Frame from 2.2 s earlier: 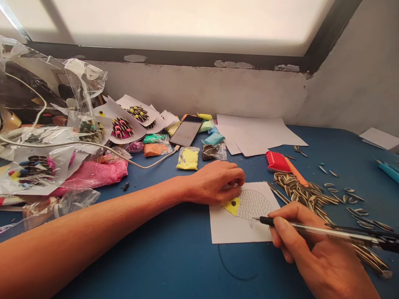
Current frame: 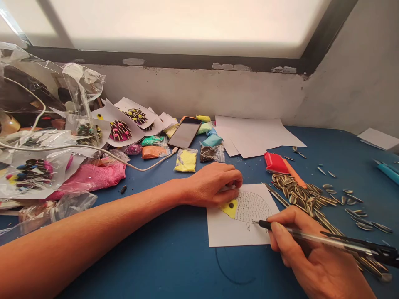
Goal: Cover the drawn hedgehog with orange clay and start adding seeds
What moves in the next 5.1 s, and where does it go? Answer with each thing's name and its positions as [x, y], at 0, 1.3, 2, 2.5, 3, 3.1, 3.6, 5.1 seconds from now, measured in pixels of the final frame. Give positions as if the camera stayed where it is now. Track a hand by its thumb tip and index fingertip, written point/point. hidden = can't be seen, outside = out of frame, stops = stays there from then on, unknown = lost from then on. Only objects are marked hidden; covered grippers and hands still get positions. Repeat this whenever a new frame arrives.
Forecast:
black and clear pen: [324, 239] [324, 239] [328, 240] [335, 235] [331, 234] [330, 233] [328, 236] [333, 237]
left hand: [236, 194]/[237, 191] [235, 193]/[237, 191] [235, 193]/[237, 191] [235, 193]/[236, 191] [237, 193]/[242, 190] [237, 193]/[244, 190] [240, 195]/[249, 193] [240, 195]/[249, 194]
right hand: [275, 223]/[274, 231] [274, 222]/[275, 228] [275, 223]/[274, 231] [283, 218]/[281, 233] [286, 219]/[282, 230] [285, 218]/[282, 229] [283, 219]/[281, 231] [283, 223]/[282, 227]

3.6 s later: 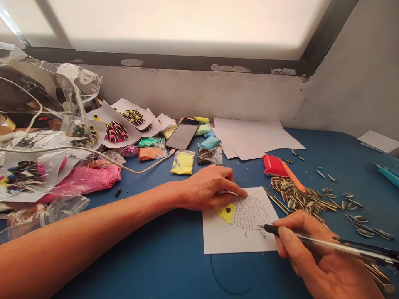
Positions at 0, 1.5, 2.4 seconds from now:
black and clear pen: [327, 244] [333, 245] [338, 245]
right hand: [281, 225]/[279, 238] [281, 230]/[280, 233] [287, 228]/[288, 239]

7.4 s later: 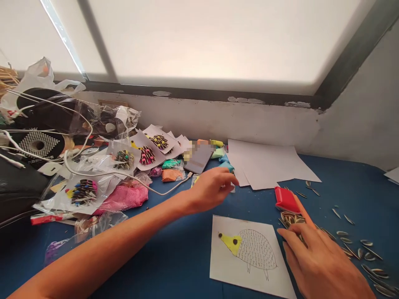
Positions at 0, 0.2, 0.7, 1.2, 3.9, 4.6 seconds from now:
bag of dark brown clay: hidden [222, 183] [224, 185] [239, 182] [243, 193] [243, 193]
bag of yellow clay: [195, 179] [195, 179] [195, 179] hidden [227, 194] [256, 216]
left hand: [229, 185]/[235, 187] [206, 184]/[214, 178] [214, 190]/[222, 179] [236, 178]/[241, 186] [229, 202]/[238, 187] [263, 205]/[256, 210]
right hand: [290, 243]/[279, 236] [286, 245]/[289, 246] [278, 240]/[283, 242] [280, 233]/[279, 232] unknown

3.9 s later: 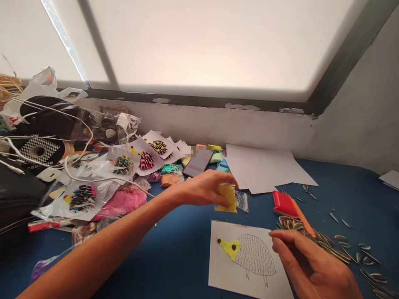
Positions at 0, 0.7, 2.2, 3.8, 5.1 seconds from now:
bag of yellow clay: [226, 198] [252, 215] hidden [213, 191] [213, 191]
bag of orange clay: [171, 179] [171, 179] [171, 179] hidden [256, 223]
left hand: [227, 206]/[235, 191] [260, 208]/[253, 214] [225, 198]/[226, 197] [181, 183]/[181, 179] [259, 227]/[258, 221]

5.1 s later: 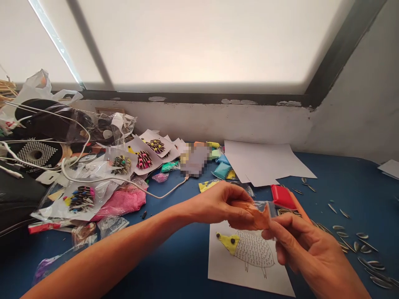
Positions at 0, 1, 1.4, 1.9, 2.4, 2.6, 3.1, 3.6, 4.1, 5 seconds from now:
bag of orange clay: [251, 216] [256, 216] [258, 217] [256, 215] [260, 215] [259, 215] [259, 211] [259, 208] [252, 216] [254, 218]
left hand: [256, 220]/[255, 215] [255, 211]/[253, 212] [260, 219]/[256, 210] [255, 221]/[261, 214] [261, 207]/[267, 210] [259, 205]/[265, 206] [254, 227]/[264, 202] [258, 220]/[265, 209] [262, 209]/[260, 212] [269, 223]/[268, 223]
right hand: [268, 219]/[267, 237] [268, 220]/[262, 235] [267, 223]/[262, 237] [266, 224]/[266, 239] [270, 217]/[274, 237] [271, 217]/[273, 232] [271, 215]/[270, 229] [270, 218]/[274, 222] [265, 235]/[259, 211] [260, 230]/[259, 219]

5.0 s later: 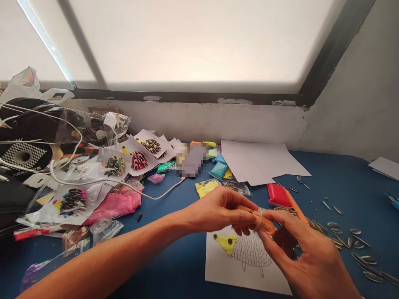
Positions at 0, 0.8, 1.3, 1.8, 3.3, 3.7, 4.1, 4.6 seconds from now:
bag of orange clay: [251, 218] [247, 215] [250, 223] [250, 219] [248, 210] [247, 209] [248, 212] [253, 220]
piece of orange clay: hidden hidden hidden [277, 233] [285, 220] [292, 220] [286, 232] [296, 240]
left hand: [266, 223]/[264, 223] [270, 222]/[252, 216] [258, 221]/[254, 225] [263, 222]/[255, 215] [257, 213]/[255, 213] [254, 211]/[253, 213] [257, 215]/[255, 214] [256, 220]/[259, 226]
right hand: [257, 230]/[255, 219] [258, 230]/[254, 221] [259, 228]/[259, 229] [263, 232]/[259, 223] [285, 215]/[277, 226] [278, 215]/[283, 233] [282, 216]/[275, 233] [263, 231]/[260, 220]

